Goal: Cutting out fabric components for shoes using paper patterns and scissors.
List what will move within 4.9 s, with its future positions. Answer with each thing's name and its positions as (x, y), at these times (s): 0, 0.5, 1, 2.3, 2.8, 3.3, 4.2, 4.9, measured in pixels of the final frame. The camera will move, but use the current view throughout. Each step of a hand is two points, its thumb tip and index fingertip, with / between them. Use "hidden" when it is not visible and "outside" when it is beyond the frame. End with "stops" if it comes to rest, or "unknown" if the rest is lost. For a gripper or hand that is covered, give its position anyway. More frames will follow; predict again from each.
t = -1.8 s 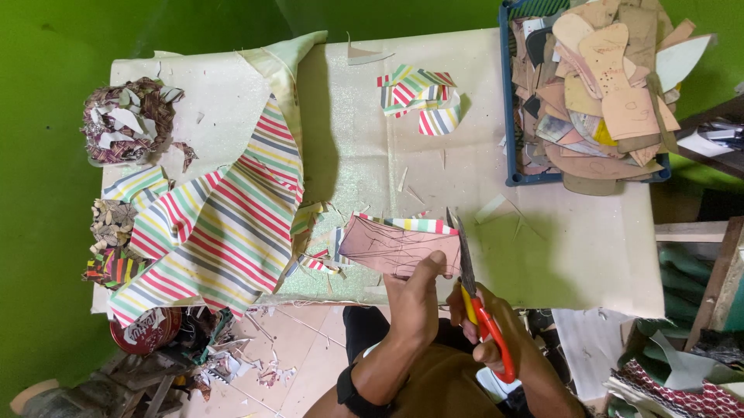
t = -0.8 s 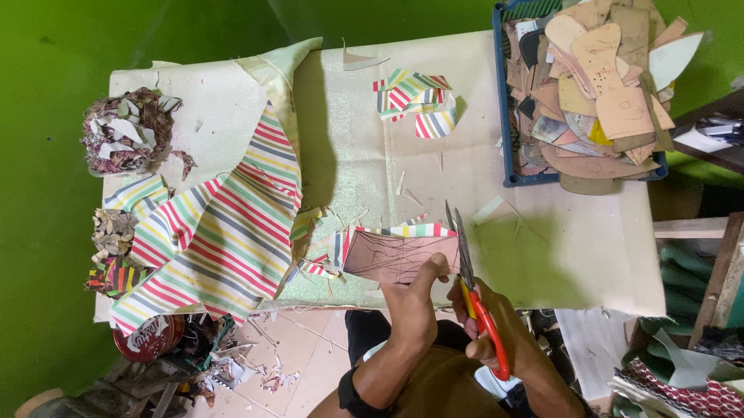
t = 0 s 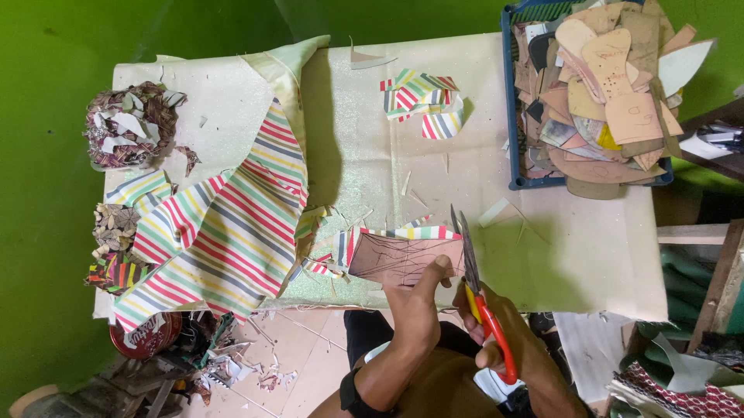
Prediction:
scissors with red and yellow handles: (474, 293) (480, 293) (483, 295) (361, 271) (362, 273) (361, 275) (347, 274) (356, 272)
pink paper pattern with striped fabric piece: (403, 255) (402, 256) (376, 239) (299, 202) (296, 204) (296, 205) (302, 212) (303, 213)
left hand: (442, 261)/(441, 259) (440, 266)/(439, 262) (398, 267)/(398, 260) (302, 232)/(309, 218) (298, 233)/(304, 216) (299, 234)/(305, 225) (306, 242)/(313, 239) (307, 243)/(315, 235)
right hand: (490, 364)/(461, 310) (485, 356)/(454, 295) (474, 322)/(486, 314) (348, 308)/(357, 287) (351, 312)/(361, 296) (347, 312)/(359, 308) (327, 313)/(343, 298) (344, 312)/(347, 294)

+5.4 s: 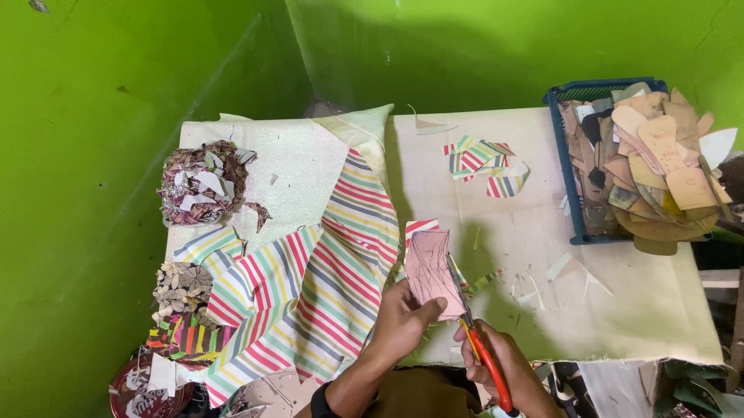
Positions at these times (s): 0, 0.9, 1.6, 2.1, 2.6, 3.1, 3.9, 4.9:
scissors with red and yellow handles: (468, 323) (518, 309) (542, 308) (581, 316) (595, 370) (587, 364) (588, 364) (601, 372)
pink paper pattern with striped fabric piece: (431, 272) (438, 271) (493, 303) (541, 318) (554, 328) (574, 337) stops
left hand: (441, 301)/(442, 293) (454, 300)/(451, 282) (499, 303)/(503, 300) (548, 311)/(547, 299) (546, 316)/(544, 303) (568, 324)/(565, 309) (567, 327)/(563, 314) (568, 329)/(562, 316)
right hand: (470, 339)/(462, 343) (485, 331)/(493, 315) (514, 329)/(527, 319) (560, 342)/(568, 330) (612, 396)/(597, 383) (605, 368)/(583, 376) (606, 362)/(580, 375) (610, 397)/(589, 386)

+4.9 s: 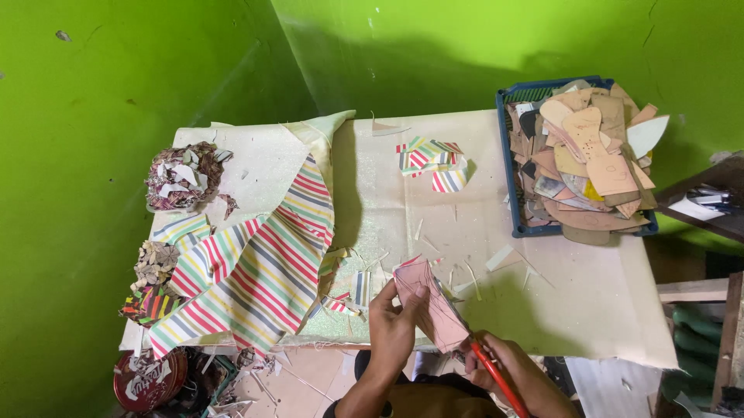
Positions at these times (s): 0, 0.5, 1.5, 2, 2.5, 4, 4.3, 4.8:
scissors with red and yellow handles: (473, 344) (469, 346) (467, 357) (468, 358) (472, 362) (486, 327) (489, 330) (482, 340)
pink paper pattern with striped fabric piece: (429, 303) (424, 305) (423, 313) (426, 318) (431, 325) (453, 332) (448, 328) (449, 336)
left hand: (422, 290)/(424, 281) (418, 290)/(419, 279) (415, 297)/(418, 289) (418, 302)/(420, 289) (425, 309)/(429, 295) (439, 308)/(442, 297) (429, 307)/(429, 294) (430, 307)/(435, 303)
right hand: (471, 363)/(466, 359) (460, 370)/(466, 365) (462, 381)/(463, 375) (458, 385)/(449, 360) (452, 379)/(450, 365) (470, 356)/(477, 334) (477, 366)/(481, 338) (468, 387)/(491, 313)

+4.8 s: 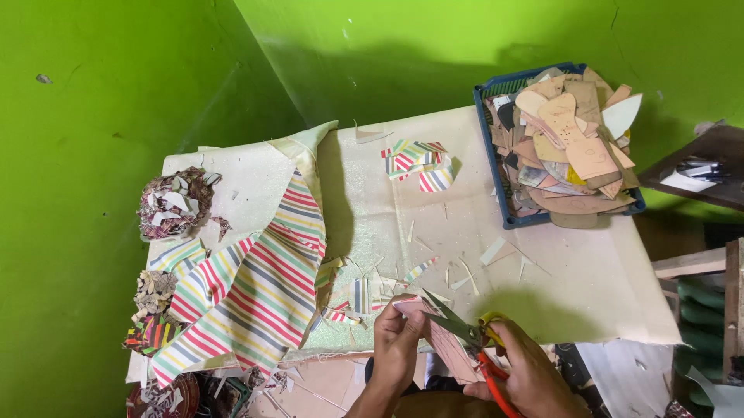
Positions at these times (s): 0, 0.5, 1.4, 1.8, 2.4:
scissors with red and yellow handles: (477, 340) (468, 332) (476, 325) (483, 314) (433, 296)
pink paper pattern with striped fabric piece: (442, 340) (442, 339) (435, 327) (417, 303) (353, 287)
left hand: (420, 312)/(426, 307) (424, 311)/(427, 303) (417, 304)/(423, 297) (394, 285)/(398, 279) (334, 283)/(333, 265)
right hand: (467, 389)/(484, 313) (451, 392)/(479, 310) (460, 386)/(482, 315) (477, 340)/(490, 328) (439, 310)/(440, 288)

